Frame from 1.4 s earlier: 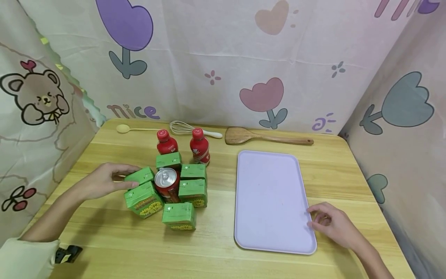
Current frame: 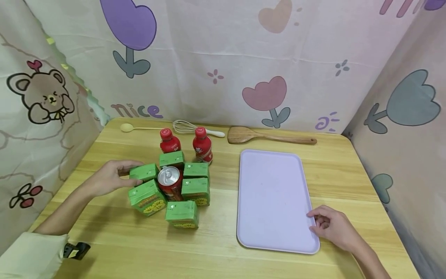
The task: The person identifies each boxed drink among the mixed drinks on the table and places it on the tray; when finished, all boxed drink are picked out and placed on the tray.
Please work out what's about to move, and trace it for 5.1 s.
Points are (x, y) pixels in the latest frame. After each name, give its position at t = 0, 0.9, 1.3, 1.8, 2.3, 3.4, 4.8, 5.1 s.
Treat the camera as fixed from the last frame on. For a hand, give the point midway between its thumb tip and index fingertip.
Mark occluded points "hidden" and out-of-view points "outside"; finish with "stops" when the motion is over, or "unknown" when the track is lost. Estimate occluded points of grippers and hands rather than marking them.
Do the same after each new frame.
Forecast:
green juice carton with straw: (145, 173) (141, 157) (136, 145) (163, 140) (209, 138) (276, 139) (285, 150) (284, 151)
left hand: (136, 175) (129, 149) (125, 136) (152, 126) (202, 128) (275, 130) (286, 142) (288, 137)

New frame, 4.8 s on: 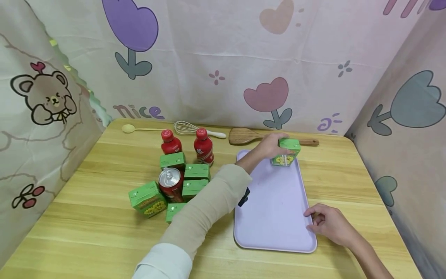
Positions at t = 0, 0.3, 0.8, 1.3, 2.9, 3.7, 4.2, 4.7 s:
green juice carton: (148, 199) (148, 199) (148, 199) (148, 199) (148, 199) (146, 198) (146, 198) (138, 189)
left hand: (288, 143) (290, 138) (294, 129) (266, 126) (143, 184) (145, 194) (143, 194) (133, 185)

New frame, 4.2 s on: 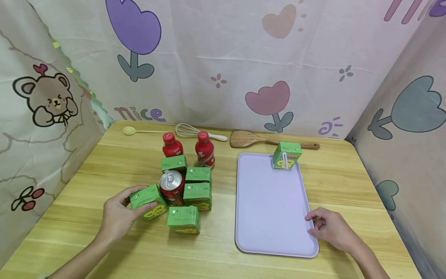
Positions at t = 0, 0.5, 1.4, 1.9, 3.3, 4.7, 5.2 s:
green juice carton: (148, 201) (140, 192) (130, 171) (153, 159) (255, 150) (290, 170) (293, 174)
left hand: (144, 197) (134, 188) (122, 164) (149, 151) (258, 139) (294, 165) (297, 169)

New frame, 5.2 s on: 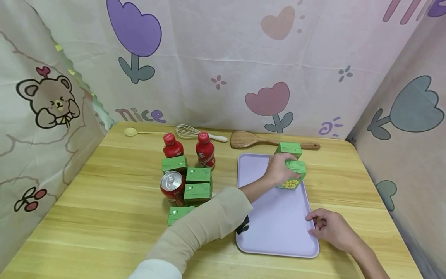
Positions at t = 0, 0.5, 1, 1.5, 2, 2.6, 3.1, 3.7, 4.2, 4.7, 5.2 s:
green juice carton: (199, 175) (199, 175) (199, 175) (199, 175) (199, 175) (199, 175) (200, 175) (202, 175) (205, 175) (206, 173) (211, 169)
left hand: (297, 169) (297, 168) (300, 163) (281, 163) (230, 160) (200, 168) (197, 175) (201, 174) (203, 173) (206, 168) (211, 162)

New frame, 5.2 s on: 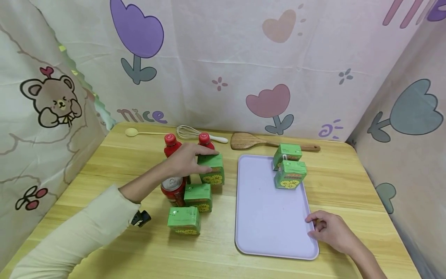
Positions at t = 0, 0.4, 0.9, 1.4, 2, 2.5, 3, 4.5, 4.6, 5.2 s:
green juice carton: (211, 169) (222, 166) (239, 161) (255, 157) (263, 157) (265, 155) (262, 156) stops
left hand: (211, 162) (221, 158) (241, 153) (257, 150) (266, 149) (267, 147) (263, 149) (235, 153) (228, 159) (190, 200)

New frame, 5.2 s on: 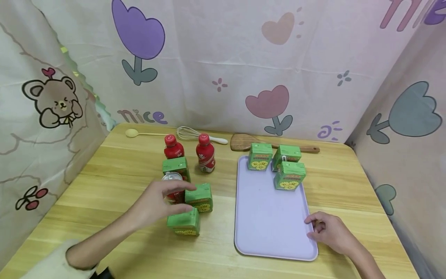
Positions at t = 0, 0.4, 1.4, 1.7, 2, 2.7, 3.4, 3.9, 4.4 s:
green juice carton: (184, 222) (184, 222) (185, 220) (187, 221) (193, 223) (219, 222) (254, 209) (277, 203) (290, 198)
left hand: (190, 200) (183, 216) (181, 222) (184, 222) (190, 223) (218, 220) (254, 207) (276, 200) (289, 195)

